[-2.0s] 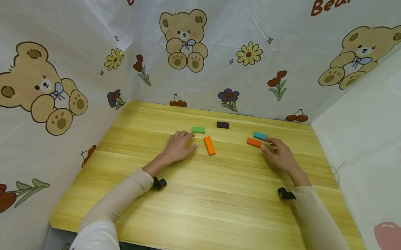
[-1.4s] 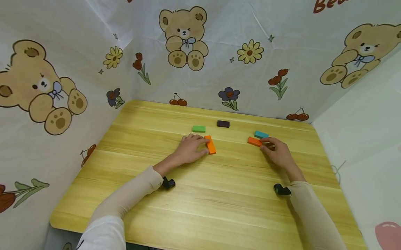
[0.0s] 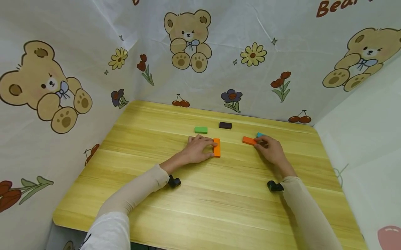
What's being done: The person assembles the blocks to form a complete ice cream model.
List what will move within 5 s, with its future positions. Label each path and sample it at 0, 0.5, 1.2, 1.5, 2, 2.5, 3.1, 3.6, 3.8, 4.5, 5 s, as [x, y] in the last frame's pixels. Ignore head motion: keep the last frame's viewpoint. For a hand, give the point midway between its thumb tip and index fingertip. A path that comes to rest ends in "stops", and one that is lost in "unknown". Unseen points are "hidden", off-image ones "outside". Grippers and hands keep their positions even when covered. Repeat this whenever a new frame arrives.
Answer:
short red-orange block: [249, 141] [243, 139] [233, 136] [229, 135] [223, 133] [224, 134] [224, 134] [223, 137] [223, 138] stops
left hand: [218, 150] [220, 151] [223, 153] [222, 154] [223, 150] [221, 132] [222, 134] [221, 137] [221, 139] [220, 142] [222, 144]
right hand: [258, 142] [251, 139] [241, 137] [236, 135] [230, 135] [231, 135] [231, 135] [231, 138] [231, 139] [230, 142] [235, 132]

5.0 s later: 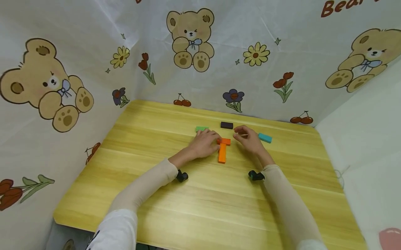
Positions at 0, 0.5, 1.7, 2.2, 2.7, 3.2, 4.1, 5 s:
dark purple block: [227, 125] [227, 125] [226, 126] [225, 127] [224, 130] [224, 133] stops
left hand: [224, 144] [227, 151] stops
right hand: [236, 132] [237, 126] [234, 124] [234, 126] [233, 129] [233, 131] [232, 135] [275, 133]

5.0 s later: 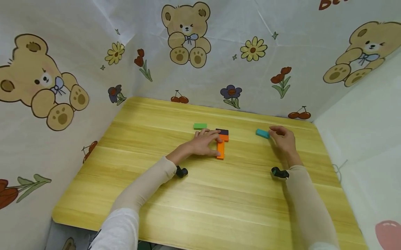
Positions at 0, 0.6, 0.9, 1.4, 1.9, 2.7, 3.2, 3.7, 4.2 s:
turquoise block: [263, 133] [262, 133] [260, 132] [257, 131] [252, 130] [242, 127] [237, 126] [230, 124] [223, 123]
right hand: [273, 129] [270, 132] [268, 130] [266, 129] [260, 128] [250, 125] [246, 124] [238, 122] [231, 121]

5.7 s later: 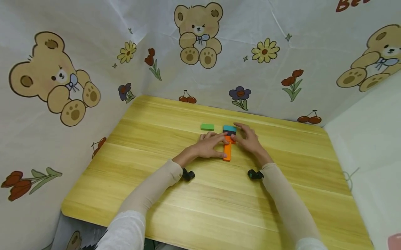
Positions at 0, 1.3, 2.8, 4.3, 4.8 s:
green block: [207, 126] [208, 127] [210, 120] [220, 120] [225, 120]
left hand: [230, 151] [215, 129] [208, 118] [218, 118] [224, 118]
right hand: [236, 130] [234, 139] stops

